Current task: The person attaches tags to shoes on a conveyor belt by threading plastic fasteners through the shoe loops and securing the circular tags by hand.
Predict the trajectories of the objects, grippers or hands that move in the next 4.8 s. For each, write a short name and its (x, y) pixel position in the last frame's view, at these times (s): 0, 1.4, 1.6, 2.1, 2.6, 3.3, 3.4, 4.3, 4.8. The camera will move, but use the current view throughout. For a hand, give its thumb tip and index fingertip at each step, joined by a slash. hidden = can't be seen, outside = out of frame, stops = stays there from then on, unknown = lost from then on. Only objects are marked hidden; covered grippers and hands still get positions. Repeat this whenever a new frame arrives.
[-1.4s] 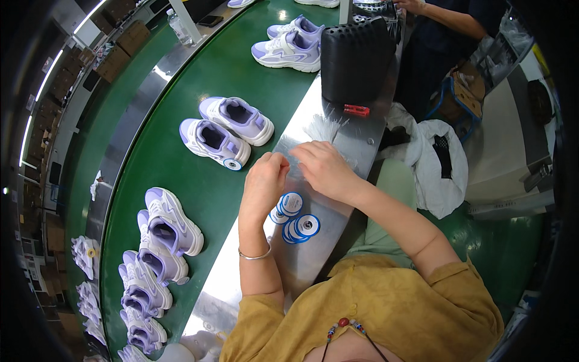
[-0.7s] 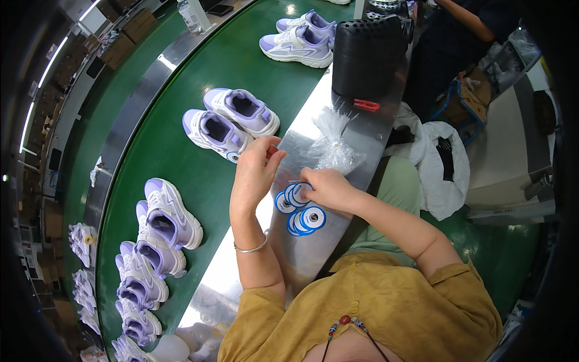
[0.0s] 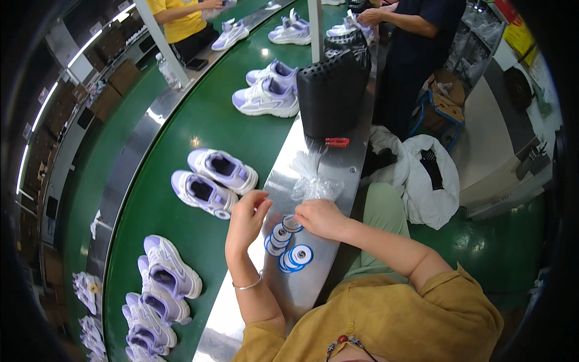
round blue and white tag: (292, 223) (245, 197) (246, 196) (245, 211) (255, 206) (307, 165) (326, 161) (336, 168) (341, 160)
thin clear plastic fastener: hidden (259, 195) (254, 196) (245, 202) (247, 203) hidden hidden hidden hidden
left hand: (269, 202)/(265, 196) (241, 195)/(248, 194) (243, 195)/(248, 192) (240, 207)/(247, 210) (246, 207)/(249, 207) (209, 185)/(219, 199) (191, 194)/(202, 205) (158, 308)/(149, 278) (191, 306)/(172, 289)
right hand: (297, 218)/(303, 218) (263, 201)/(272, 203) (259, 199)/(269, 205) (250, 205)/(257, 210) (256, 212)/(260, 212) (310, 165)/(311, 165) (328, 162)/(328, 162) (334, 172)/(336, 173) (340, 165)/(341, 166)

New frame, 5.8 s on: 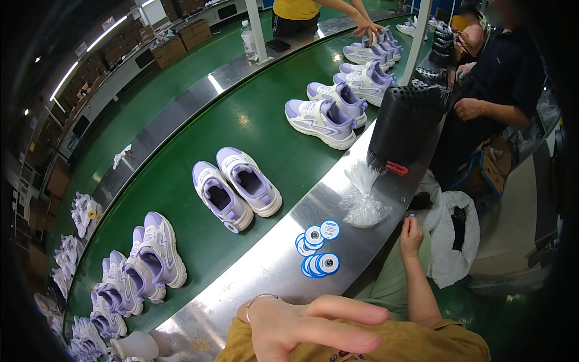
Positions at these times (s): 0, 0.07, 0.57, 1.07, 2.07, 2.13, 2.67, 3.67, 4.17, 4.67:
round blue and white tag: (411, 215) (411, 214) (416, 205) hidden hidden (425, 184) (464, 171) hidden hidden hidden
left hand: outside outside outside (348, 355)/(389, 344) (426, 279)/(443, 264) (430, 274)/(451, 248) (523, 198)/(520, 190) unknown

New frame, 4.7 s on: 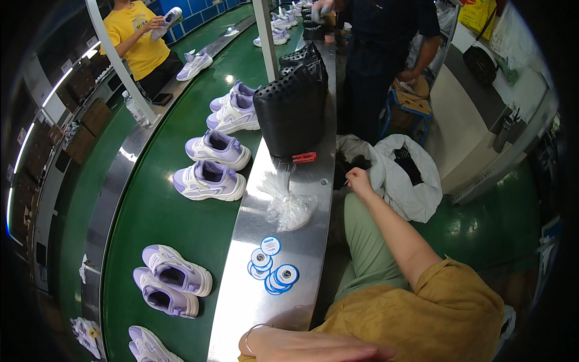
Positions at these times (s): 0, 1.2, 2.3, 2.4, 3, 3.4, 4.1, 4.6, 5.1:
round blue and white tag: hidden hidden hidden hidden hidden hidden (295, 190) (283, 148) (259, 146)
white and purple sneaker: (209, 183) (209, 183) (209, 183) (209, 183) (209, 183) (209, 183) (209, 183) (176, 188) (187, 174)
thin clear plastic fastener: hidden (354, 161) (375, 151) (372, 153) (361, 156) (359, 159) hidden hidden hidden
left hand: outside (366, 326)/(383, 301) (481, 278)/(472, 262) (470, 281)/(461, 269) (421, 288)/(416, 279) (413, 308)/(409, 293) (159, 335)/(181, 317) (187, 186)/(178, 180) (196, 175)/(184, 175)
right hand: (347, 175)/(346, 177) (356, 163)/(356, 166) (378, 153)/(377, 155) (375, 154)/(375, 156) (365, 157)/(364, 160) (361, 161)/(361, 162) (299, 186)/(297, 187) (288, 144)/(287, 146) (259, 144)/(260, 147)

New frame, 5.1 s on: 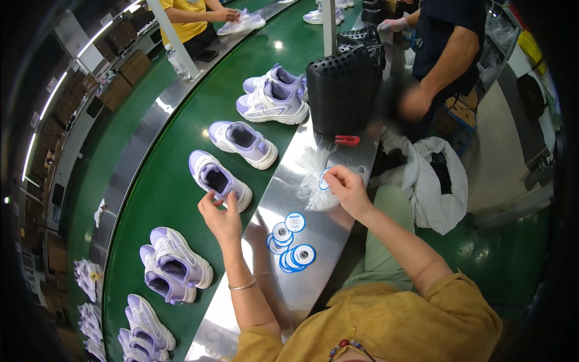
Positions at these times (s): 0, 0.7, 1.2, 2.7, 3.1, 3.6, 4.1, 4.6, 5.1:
round blue and white tag: (326, 179) (173, 200) (170, 220) (192, 253) (179, 269) (167, 301) (179, 261) (180, 256) (213, 240)
white and purple sneaker: (219, 180) (156, 203) (158, 215) (168, 231) (156, 249) (143, 279) (154, 237) (160, 237) (162, 243)
thin clear plastic fastener: hidden (168, 208) (168, 227) (183, 237) (167, 255) (154, 289) (166, 244) (173, 241) hidden
left hand: (232, 196)/(215, 192) (161, 216)/(166, 217) (165, 232)/(168, 233) (181, 242)/(184, 244) (168, 261)/(169, 255) (160, 292)/(155, 282) (172, 252)/(165, 240) (177, 247)/(174, 239) (164, 243)/(164, 244)
right hand: (326, 177)/(326, 179) (176, 201)/(176, 201) (171, 221)/(173, 220) (183, 237)/(184, 233) (168, 257)/(170, 252) (158, 296)/(157, 289) (173, 250)/(169, 245) (178, 245)/(178, 239) (261, 180)/(262, 178)

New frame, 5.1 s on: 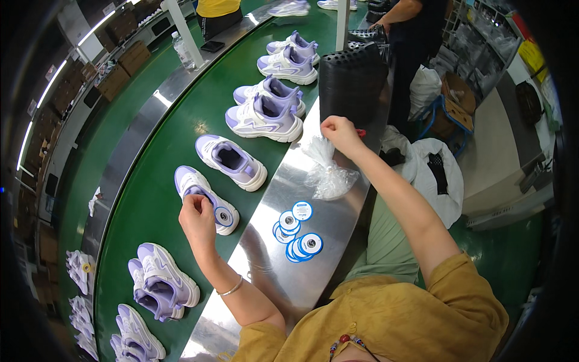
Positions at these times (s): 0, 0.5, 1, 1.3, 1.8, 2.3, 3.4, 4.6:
round blue and white tag: hidden hidden hidden hidden (369, 174) hidden (421, 126) (362, 199)
white and purple sneaker: (231, 162) (242, 148) (223, 158) (224, 159) (232, 162) stops
white and purple sneaker: (263, 120) (282, 99) (254, 109) (254, 121) stops
thin clear plastic fastener: hidden hidden hidden hidden hidden hidden (453, 80) (408, 174)
bundle of clear plastic fasteners: (328, 169) (328, 169) (328, 169) (328, 169) (328, 169) (459, 124) (337, 162) (337, 162)
left hand: (204, 199)/(204, 201) (293, 159)/(283, 137) (260, 166)/(242, 154) (248, 161)/(229, 153) (349, 134)/(335, 114) (455, 131)/(450, 112) (427, 120)/(415, 106) (367, 195)/(357, 190)
right hand: (323, 129)/(323, 128) (308, 112)/(310, 82) (286, 116)/(282, 108) (332, 98)/(331, 96) (368, 94)/(366, 98) (440, 87)/(439, 88) (465, 89)/(461, 92) (421, 181)/(411, 181)

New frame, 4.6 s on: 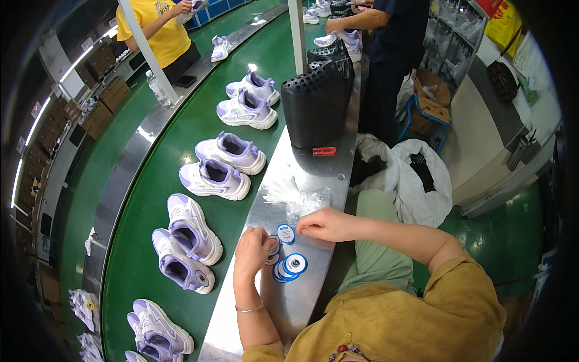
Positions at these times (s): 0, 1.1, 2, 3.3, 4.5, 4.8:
round blue and white tag: (271, 244) (208, 347) (202, 342) (210, 338) (213, 335) (209, 330)
white and purple sneaker: (214, 180) (214, 180) (214, 180) (214, 180) (214, 180) (166, 294)
thin clear plastic fastener: (295, 227) (211, 347) hidden (208, 342) (200, 333) (198, 327)
left hand: (272, 242)/(264, 239) (206, 353)/(203, 346) (207, 346)/(200, 338) (211, 341)/(208, 339) (189, 327)/(189, 325) (187, 305)/(174, 301)
right hand: (306, 232)/(301, 231) (211, 349)/(213, 348) (209, 352)/(208, 352) (214, 345)/(212, 344) (211, 334)/(213, 331) (207, 329)/(209, 326)

